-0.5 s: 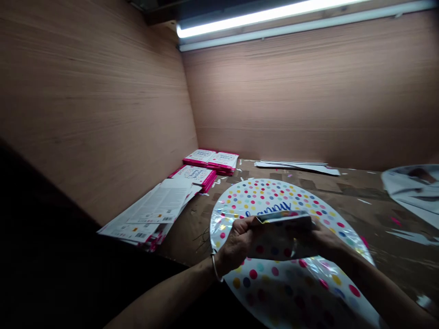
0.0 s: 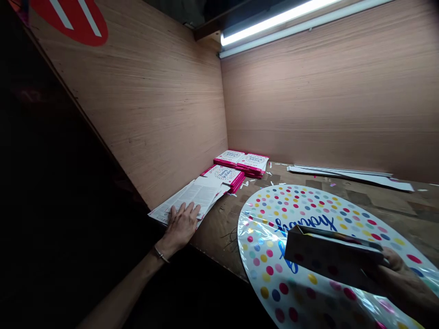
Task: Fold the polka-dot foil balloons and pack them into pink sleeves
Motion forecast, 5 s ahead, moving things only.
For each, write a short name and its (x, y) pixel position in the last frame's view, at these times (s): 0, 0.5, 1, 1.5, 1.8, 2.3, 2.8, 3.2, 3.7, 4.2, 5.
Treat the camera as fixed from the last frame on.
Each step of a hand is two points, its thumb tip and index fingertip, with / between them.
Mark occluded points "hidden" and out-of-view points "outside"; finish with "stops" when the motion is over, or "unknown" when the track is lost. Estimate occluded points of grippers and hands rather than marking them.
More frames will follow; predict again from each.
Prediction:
polka-dot foil balloon: (371, 243) (417, 237) (417, 275) (401, 279) (395, 287) (398, 298) (386, 309) (384, 313) (368, 303) (353, 290) (342, 297)
pink and white printed sleeve: (193, 198) (294, 254) (301, 251) (293, 249) (293, 245) (299, 247) (296, 249) (295, 245) (307, 243) (300, 252) (301, 258)
left hand: (193, 216)/(199, 208) (250, 253)/(266, 254) (355, 318)/(344, 290) (344, 302)/(337, 290) (353, 307)/(342, 293) (368, 311)/(342, 299) (363, 320)/(348, 313) outside/(340, 316) (358, 304)/(345, 292) (299, 250)/(294, 229) (294, 239)/(293, 225)

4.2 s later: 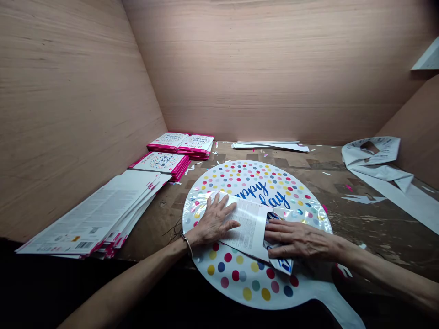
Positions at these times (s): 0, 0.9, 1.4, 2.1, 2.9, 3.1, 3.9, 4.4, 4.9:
polka-dot foil balloon: (276, 241) (269, 249) hidden hidden hidden hidden hidden hidden hidden
left hand: (239, 224)/(236, 206) (234, 217)/(235, 203) (231, 213)/(234, 200) (271, 240)/(262, 211) unknown
right hand: (286, 255)/(269, 257) (270, 252)/(246, 244) unknown

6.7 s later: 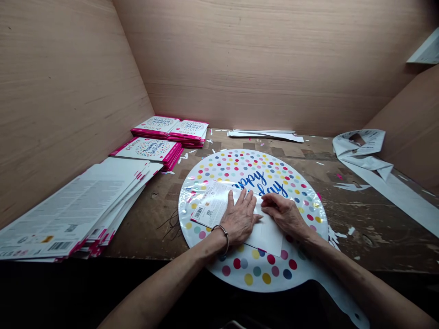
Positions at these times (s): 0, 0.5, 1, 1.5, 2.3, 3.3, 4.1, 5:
left hand: (262, 214)/(256, 199) (254, 211)/(254, 199) stops
right hand: (266, 208)/(263, 201) (268, 206)/(262, 204) (268, 210)/(263, 207) (267, 212)/(262, 208) (267, 211)/(263, 209) (266, 223)/(266, 227) unknown

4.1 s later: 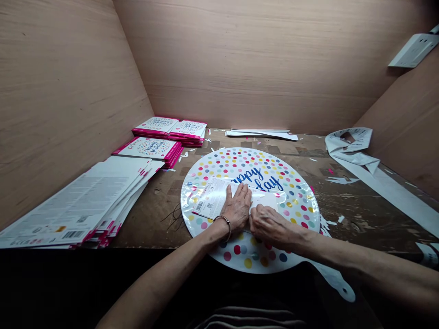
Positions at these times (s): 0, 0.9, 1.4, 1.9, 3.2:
left hand: (250, 204)/(251, 192) (250, 202)/(251, 192) (250, 202)/(251, 192) (249, 203)/(251, 193) (235, 261)/(229, 251)

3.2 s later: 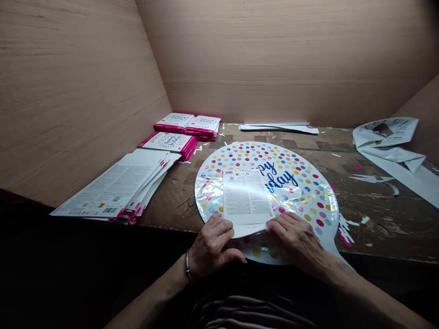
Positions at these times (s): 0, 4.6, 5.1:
pink and white printed sleeve: (246, 201) (165, 138) (165, 138)
left hand: (243, 245)/(238, 237) (250, 174)/(245, 164) (278, 229)/(279, 200)
right hand: (274, 231)/(272, 237) (319, 240)/(306, 225) (293, 210)/(296, 213)

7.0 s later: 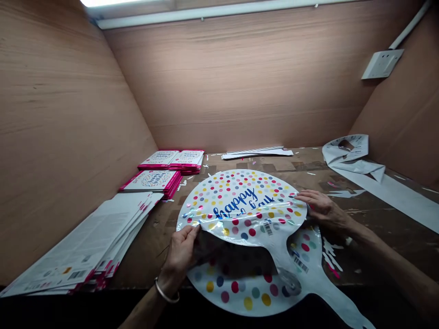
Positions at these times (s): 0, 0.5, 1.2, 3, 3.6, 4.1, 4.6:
polka-dot foil balloon: (241, 217) (232, 205) (237, 210) (239, 235) (224, 225) (229, 225) (231, 210)
left hand: (202, 225)/(202, 235) (199, 214)/(195, 216) (204, 246)/(211, 245) outside/(282, 271) (246, 271)/(254, 255) (255, 275)/(258, 260) (207, 258)/(207, 254)
right hand: (305, 210)/(294, 201) (260, 176)/(264, 179) (283, 195)/(275, 191) (238, 228)/(243, 240) (192, 237)/(186, 238) (187, 227)/(194, 226) (267, 234)/(257, 237)

